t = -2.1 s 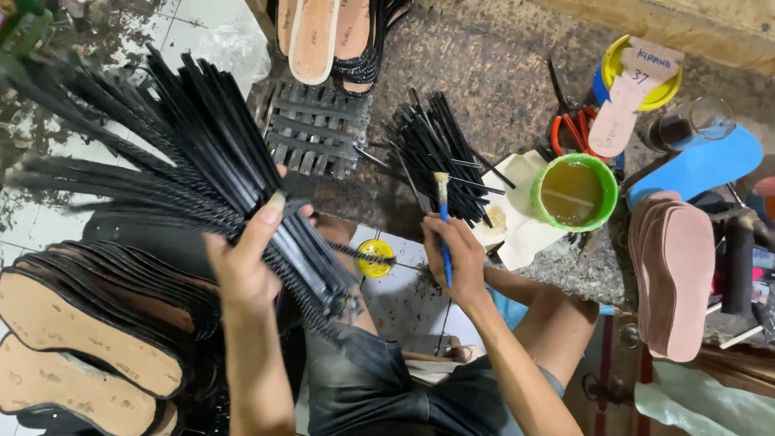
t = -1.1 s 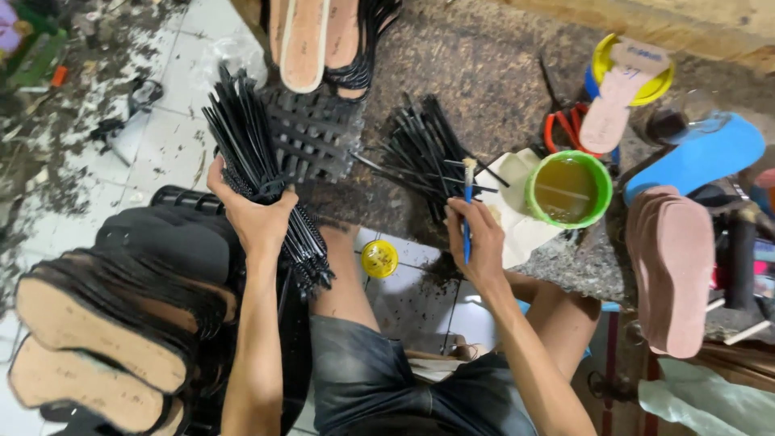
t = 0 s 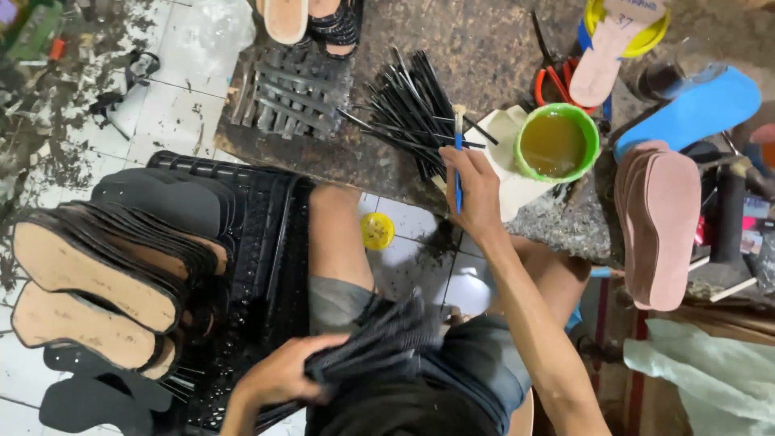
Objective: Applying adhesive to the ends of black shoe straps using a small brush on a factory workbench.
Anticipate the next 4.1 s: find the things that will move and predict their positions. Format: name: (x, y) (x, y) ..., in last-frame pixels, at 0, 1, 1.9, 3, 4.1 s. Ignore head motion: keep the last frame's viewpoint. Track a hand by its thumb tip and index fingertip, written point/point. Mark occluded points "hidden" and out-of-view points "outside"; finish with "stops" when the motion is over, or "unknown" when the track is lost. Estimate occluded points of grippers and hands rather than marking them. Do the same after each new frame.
blue-handled glue brush: (459, 160) (447, 138) (471, 183) (429, 127) (586, 167)
pile of short black straps: (409, 111) (419, 116) (425, 117) (417, 109) (409, 135)
cream cardboard piece: (506, 167) (506, 167) (506, 167) (506, 167) (485, 168)
left hand: (323, 398)/(348, 337) (429, 123)/(407, 116) (505, 7)/(508, 9) (406, 129)/(397, 119) (455, 162)/(459, 155)
right hand: (452, 168)/(442, 153) (431, 155)/(434, 124) (454, 182)/(454, 175) (416, 130)/(421, 108) (529, 170)/(585, 144)

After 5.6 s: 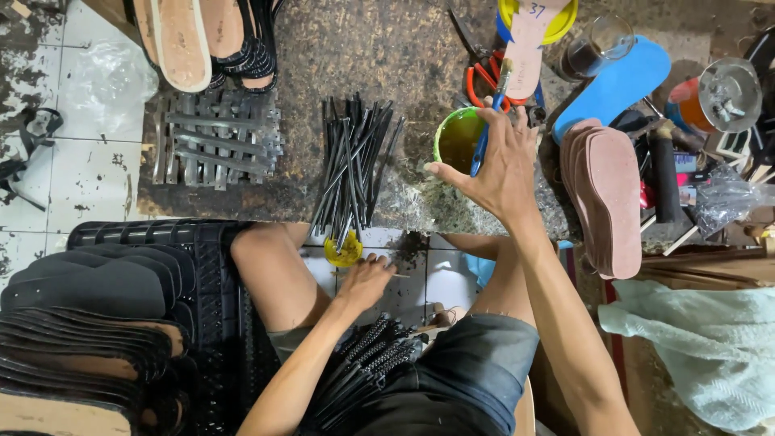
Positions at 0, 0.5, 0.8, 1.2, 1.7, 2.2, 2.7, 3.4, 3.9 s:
blue-handled glue brush: (488, 125) (515, 196) (511, 230) (475, 227) (443, 225) (470, 282) (541, 225) (530, 198) (518, 173)
pile of short black straps: (352, 167) (352, 167) (357, 151) (355, 161) stops
short black strap: hidden hidden hidden (359, 161) (380, 181) (396, 229) (408, 264) (413, 267) (406, 272)
left hand: (377, 282)/(389, 275) (395, 283)/(405, 263) (367, 173)/(354, 172) (368, 159)/(356, 162) (392, 176)/(386, 178) (407, 246)/(413, 237) (415, 251)/(419, 233) (418, 254)/(424, 238) (414, 261)/(414, 245)
right hand: (432, 171)/(480, 113) (500, 192)/(500, 173) (495, 216)/(496, 194) (458, 221)/(459, 202) (418, 232)/(435, 193) (429, 298)/(466, 260) (500, 212)/(508, 200) (498, 185)/(506, 176) (489, 167)/(496, 163)

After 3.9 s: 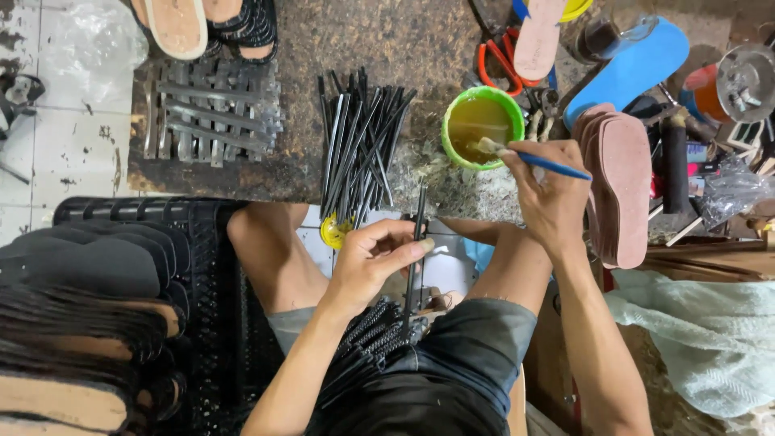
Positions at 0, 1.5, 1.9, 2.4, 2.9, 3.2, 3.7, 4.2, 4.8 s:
blue-handled glue brush: (535, 160) (556, 271) (539, 260) (553, 279) (546, 273) (534, 264) (577, 287) (526, 302) (519, 309)
short black strap: (414, 260) (406, 315) (410, 243) (410, 317) (405, 316) (406, 233) (376, 177) (386, 176) (383, 166)
left hand: (424, 249)/(423, 232) (433, 288)/(438, 251) (424, 233)/(426, 211) (436, 286)/(443, 248) (431, 286)/(441, 251) (420, 224)/(417, 203) (418, 222)/(410, 205) (426, 227)/(418, 210) (424, 213)/(415, 206)
right hand: (504, 152)/(512, 148) (509, 257)/(509, 250) (516, 253)/(520, 227) (492, 262)/(504, 252) (488, 252)/(498, 243) (503, 267)/(526, 224) (534, 252)/(550, 249) (471, 280)/(483, 270) (475, 285)/(482, 275)

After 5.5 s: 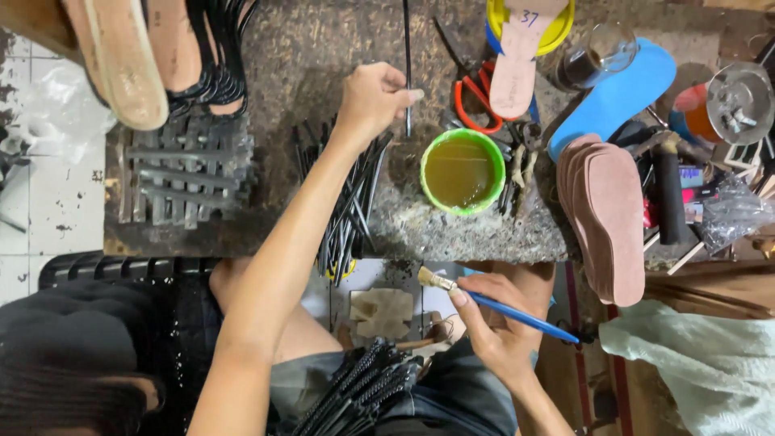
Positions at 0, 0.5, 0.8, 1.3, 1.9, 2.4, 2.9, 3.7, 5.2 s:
blue-handled glue brush: (499, 308) (497, 289) (497, 296) (510, 327) (504, 345) (519, 264) (513, 230) (471, 364) (532, 360)
short black strap: hidden hidden hidden hidden hidden (356, 213) (363, 236) (385, 302) (396, 402)
left hand: (419, 91)/(405, 88) (419, 72)/(396, 90) (398, 86)/(387, 100) (398, 269)/(395, 294) (357, 264)/(373, 282) (363, 213)/(344, 204) (377, 258)/(369, 251) (419, 344)/(404, 344) (428, 379)/(423, 335)
right hand: (455, 293)/(458, 284) (456, 279)/(461, 270) (453, 286)/(461, 277) (468, 310)/(473, 301) (461, 322)/(467, 318) (482, 241)/(490, 236) (480, 216)/(486, 210) (426, 377)/(468, 326) (473, 336)/(486, 324)

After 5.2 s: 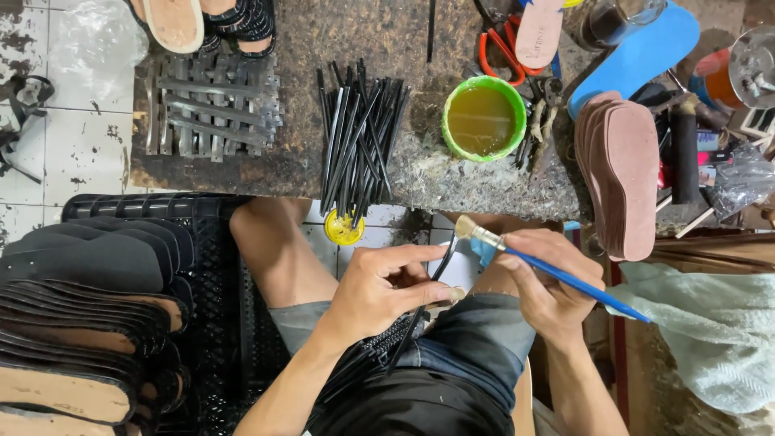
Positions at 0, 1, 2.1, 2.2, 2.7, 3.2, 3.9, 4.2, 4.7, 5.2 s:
blue-handled glue brush: (552, 271) (483, 272) (523, 283) (505, 266) (521, 231) (515, 214) (524, 222) (523, 237) (518, 264) (482, 279)
short black strap: (421, 305) (413, 213) (401, 140) (401, 131) (417, 27) (418, 13) (418, 27) stops
short black strap: hidden hidden hidden hidden hidden hidden hidden (338, 138) (339, 138) (411, 221)
left hand: (450, 293)/(446, 253) (429, 207)/(412, 184) (438, 195)/(430, 176) (438, 185)/(431, 165) (427, 37)/(417, 41) (427, 6)/(418, 11) (407, 51)/(388, 70) (357, 143)/(343, 138) (348, 127)/(338, 132) (414, 232)/(420, 222)
right hand: (496, 251)/(509, 240) (438, 299)/(482, 231) (479, 261)/(487, 251) (460, 237)/(464, 240) (477, 218)/(484, 210) (474, 205)/(480, 197) (484, 212)/(490, 202) (478, 222)/(485, 214) (481, 246)/(486, 231) (439, 290)/(483, 243)

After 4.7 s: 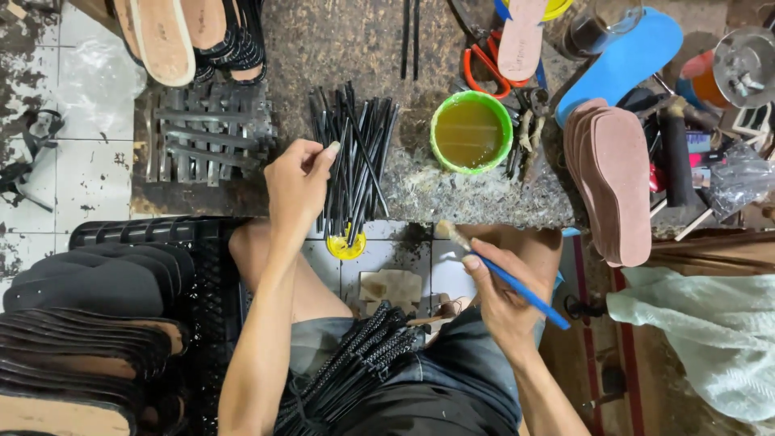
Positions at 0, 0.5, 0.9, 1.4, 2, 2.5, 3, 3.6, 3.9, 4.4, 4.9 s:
blue-handled glue brush: (504, 275) (466, 292) (471, 319) (538, 315) (552, 303) (546, 298) (550, 306) (528, 290) (478, 285) (511, 322) (485, 310)
short black strap: (327, 157) (395, 237) (400, 263) (413, 295) (413, 323) (408, 327) (401, 331) (400, 272) (418, 233) (377, 205) (375, 183)
left hand: (334, 147)/(327, 152) (396, 248)/(402, 238) (417, 281)/(411, 265) (417, 286)/(420, 274) (424, 313)/(427, 278) (412, 316)/(424, 281) (406, 319)/(421, 280) (404, 267)/(409, 237) (431, 269)/(436, 244) (401, 236)/(399, 224) (402, 224)/(401, 212)
right hand: (466, 258)/(471, 244) (425, 304)/(465, 255) (428, 329)/(470, 285) (506, 303)/(517, 283) (504, 291)/(516, 277) (494, 285)/(501, 270) (492, 289)/(499, 277) (500, 280)/(510, 248) (435, 307)/(473, 251) (465, 302)/(470, 291) (443, 291)/(452, 278)

